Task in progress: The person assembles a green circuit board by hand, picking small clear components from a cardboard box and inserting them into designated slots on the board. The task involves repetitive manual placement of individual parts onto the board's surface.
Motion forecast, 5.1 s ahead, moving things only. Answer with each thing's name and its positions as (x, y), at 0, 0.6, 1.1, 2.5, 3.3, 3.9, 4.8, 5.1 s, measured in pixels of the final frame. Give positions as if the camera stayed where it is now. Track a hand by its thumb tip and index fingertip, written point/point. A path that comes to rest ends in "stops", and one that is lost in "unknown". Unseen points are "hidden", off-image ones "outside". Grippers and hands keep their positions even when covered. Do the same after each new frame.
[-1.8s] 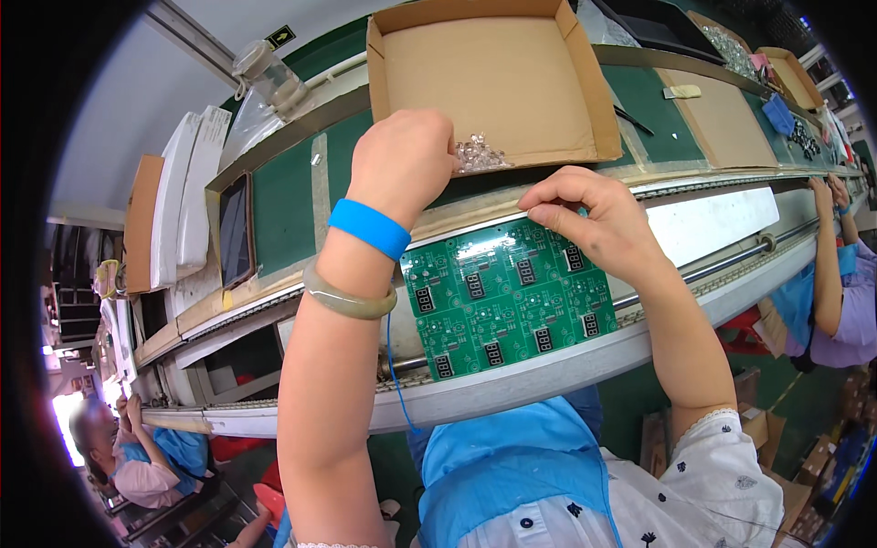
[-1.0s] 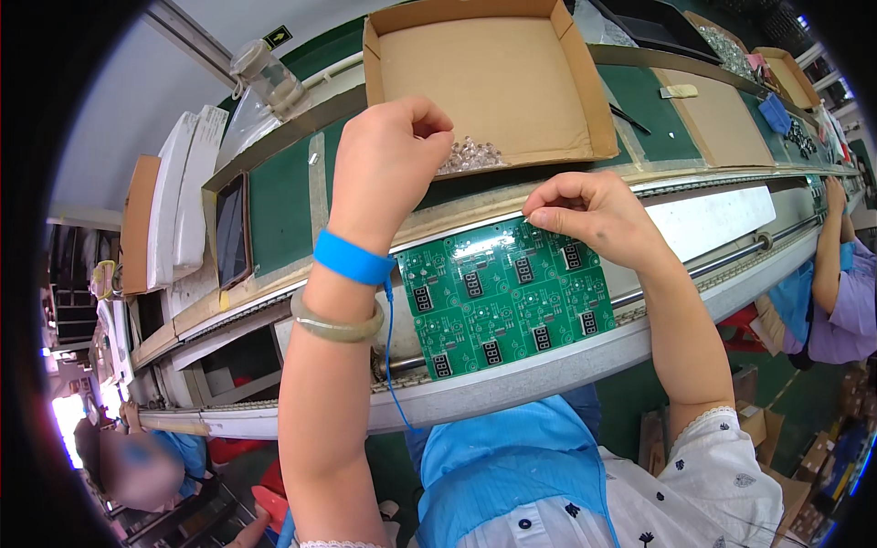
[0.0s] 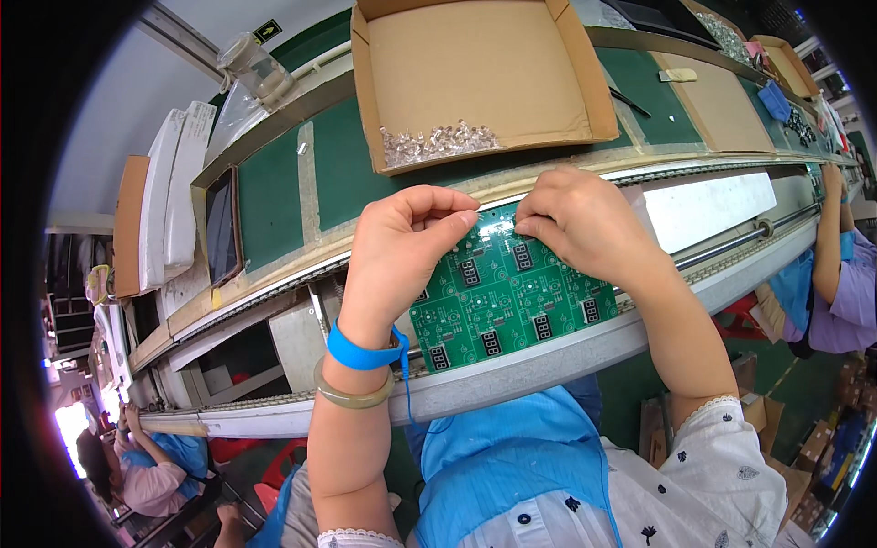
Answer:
small clear LED: (480, 211) (484, 215) (499, 220) (505, 230) hidden hidden hidden hidden
small clear LED: hidden hidden hidden hidden hidden (529, 134) (570, 191) (582, 185)
small clear LED: hidden hidden hidden hidden hidden (528, 125) (548, 202) (542, 202)
left hand: (472, 218)/(472, 207) (476, 219)/(476, 212) (490, 220)/(483, 214) (499, 215)/(492, 209) (462, 119)/(453, 109) (533, 127)/(522, 129) (539, 202)/(548, 198) (534, 204)/(544, 195)
right hand: (526, 226)/(532, 217) (522, 230)/(531, 219) (526, 205)/(536, 196) (505, 151)/(509, 139) (491, 112)/(489, 106) (537, 140)/(535, 121) (585, 186)/(574, 184) (590, 180)/(574, 186)

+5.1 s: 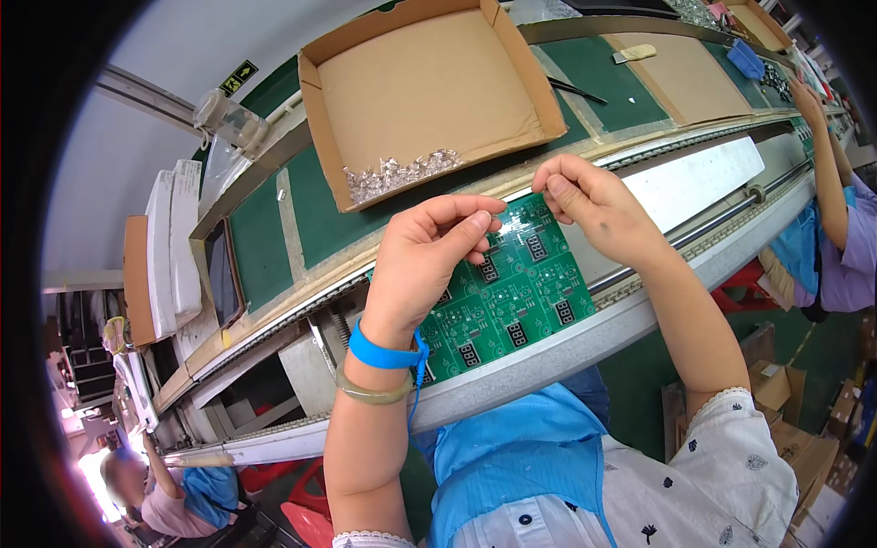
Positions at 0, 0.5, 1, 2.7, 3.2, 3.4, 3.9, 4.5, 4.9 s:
left hand: (488, 217)/(500, 206) (488, 219)/(490, 212) (489, 220)/(493, 215) (502, 221)/(498, 217) (509, 225)/(504, 222) (512, 228)/(507, 225) (515, 231)/(510, 227) (397, 180)/(386, 170) (403, 163)/(400, 159)
right hand: (545, 182)/(534, 190) (552, 176)/(539, 181) (538, 192)/(540, 193) (537, 188)/(546, 192) (539, 191)/(551, 191) (538, 192)/(551, 192) (532, 184)/(536, 184) (419, 180)/(429, 158) (433, 152)/(431, 142)

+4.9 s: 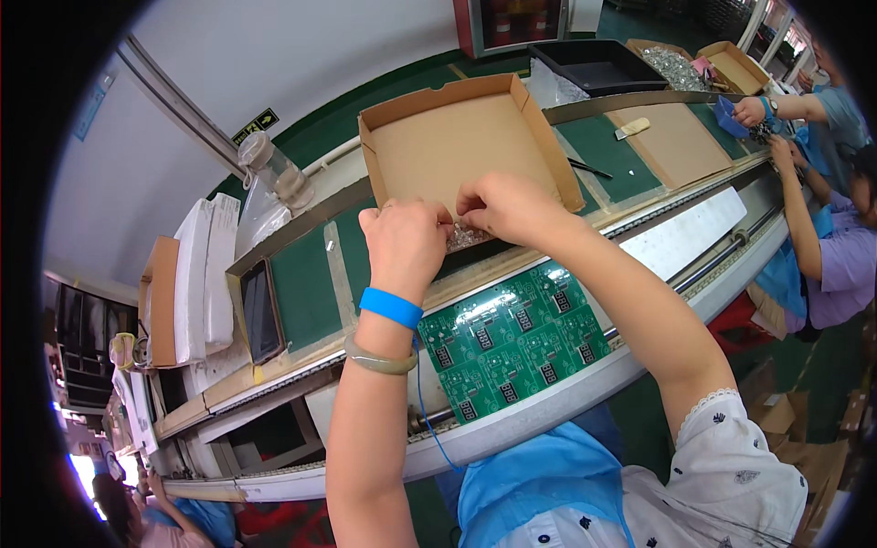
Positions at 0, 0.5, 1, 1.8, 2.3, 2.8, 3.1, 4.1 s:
small clear LED: hidden (499, 223) (577, 302) (581, 312) (577, 330) stops
small clear LED: hidden (480, 224) (553, 311) (556, 320) (555, 321) (556, 321) (557, 323) (568, 333)
left hand: (445, 228)/(443, 225) (473, 228)/(474, 220) (546, 320)/(551, 307) (547, 326)/(550, 315) (546, 326)/(546, 320) (548, 326)/(547, 320) (550, 327)/(549, 321) (559, 339)/(564, 329)
right hand: (471, 220)/(468, 211) (508, 224)/(505, 215) (587, 302)/(577, 292) (589, 313)/(580, 305) (589, 334)/(588, 327) (586, 337)/(588, 329) (588, 304)/(589, 298) (590, 296)/(590, 293)

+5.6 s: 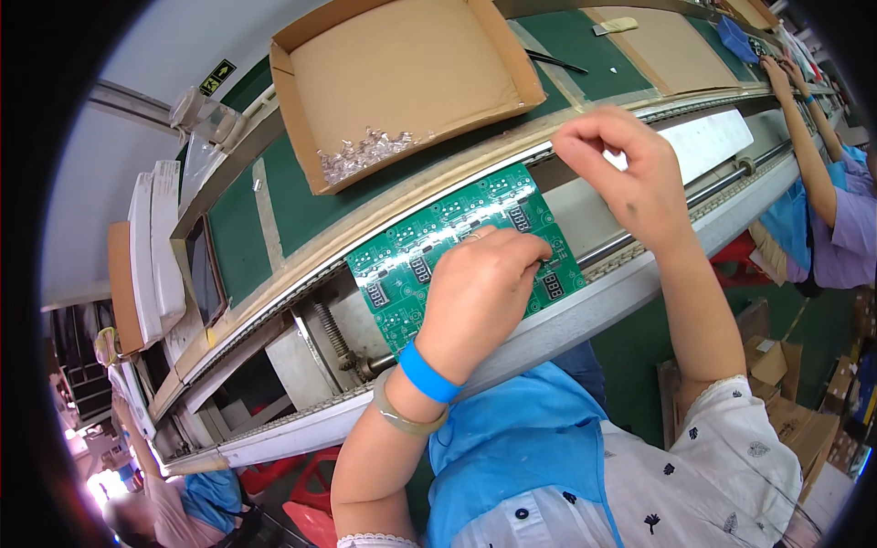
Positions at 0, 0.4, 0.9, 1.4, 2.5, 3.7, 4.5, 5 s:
small clear LED: hidden hidden hidden (413, 114) (521, 237) (487, 272) (470, 267) hidden
small clear LED: hidden hidden hidden hidden (394, 104) (414, 230) (439, 251) (454, 261)
left hand: (532, 266)/(542, 256) (537, 267)/(544, 258) (395, 188)/(391, 178) (390, 133)/(377, 124) (380, 106)/(388, 103) (409, 239)/(411, 210) (427, 262)/(431, 244) (442, 268)/(443, 255)
right hand: (565, 149)/(562, 139) (393, 111)/(399, 97) (398, 143)/(392, 137) (426, 117)/(425, 106) (530, 238)/(514, 225) (511, 280)/(501, 269) (508, 283)/(488, 269) (513, 260)/(499, 231)

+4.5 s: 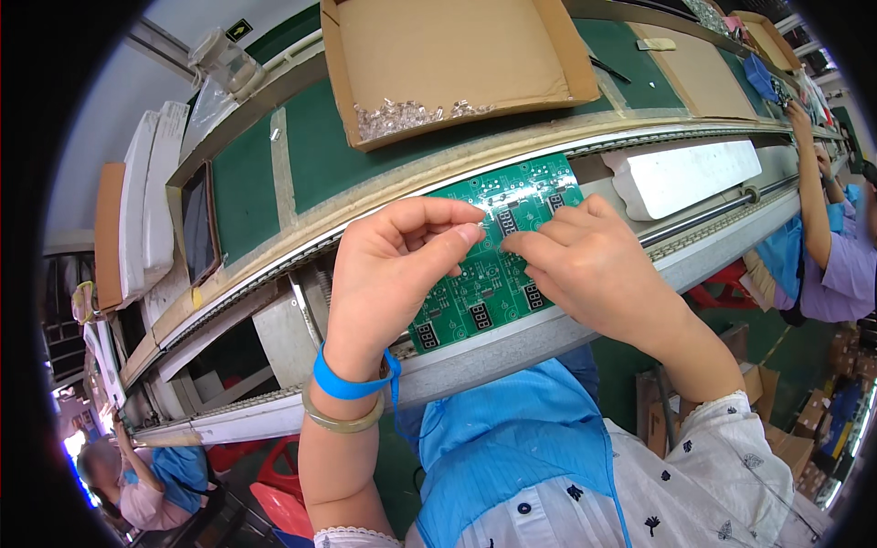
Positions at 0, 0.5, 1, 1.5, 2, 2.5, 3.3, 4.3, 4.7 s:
small clear LED: (484, 225) (495, 237) (515, 259) (452, 210) (465, 209) (511, 269) (513, 273) hidden hidden
left hand: (470, 234)/(475, 217) (483, 243)/(484, 230) (500, 267)/(505, 251) (436, 212)/(422, 193) (452, 220)/(446, 197) (502, 272)/(500, 267) stops
right hand: (541, 269)/(524, 252) (551, 246)/(542, 215) (453, 74)/(450, 54) (484, 224)/(488, 205) (486, 214)/(482, 206) (444, 81)/(453, 79) (439, 81)/(440, 82) (401, 116)/(403, 100) (400, 116)/(402, 105)

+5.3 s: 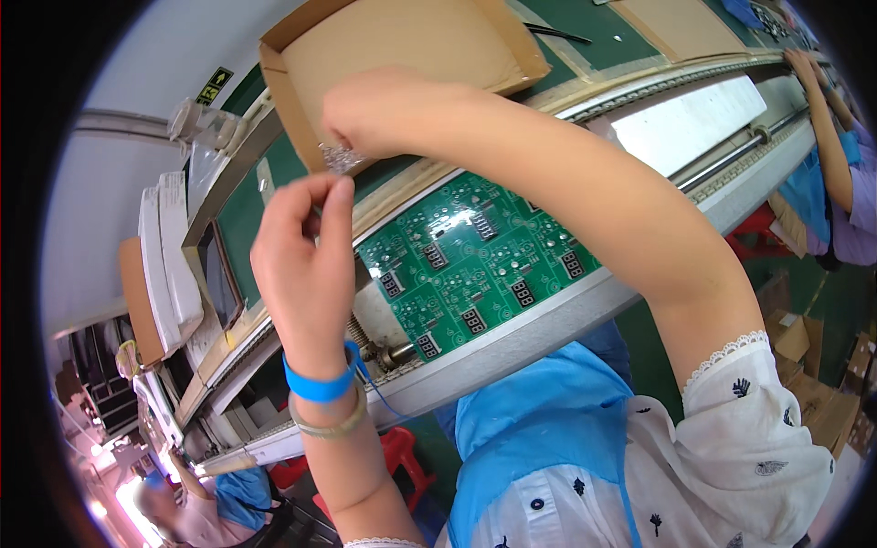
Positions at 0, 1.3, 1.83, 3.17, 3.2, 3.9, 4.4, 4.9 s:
small clear LED: hidden (346, 82) (447, 259) (470, 291) (470, 291) (466, 291) (465, 283) (465, 283)
small clear LED: hidden (336, 99) (402, 268) (426, 301) (426, 301) (433, 296) (455, 292) (456, 293)
left hand: (342, 187)/(334, 191) (326, 107)/(326, 104) (391, 280)/(400, 256) (419, 312)/(418, 295) (420, 313)/(419, 295) (425, 310)/(427, 287) (448, 303)/(450, 284) (451, 303)/(452, 288)
right hand: (360, 137)/(353, 139) (349, 77)/(346, 79) (450, 253)/(439, 248) (491, 291)/(482, 286) (491, 291)/(483, 287) (493, 291)/(485, 286) (478, 269)/(473, 248) (466, 230)/(460, 210)

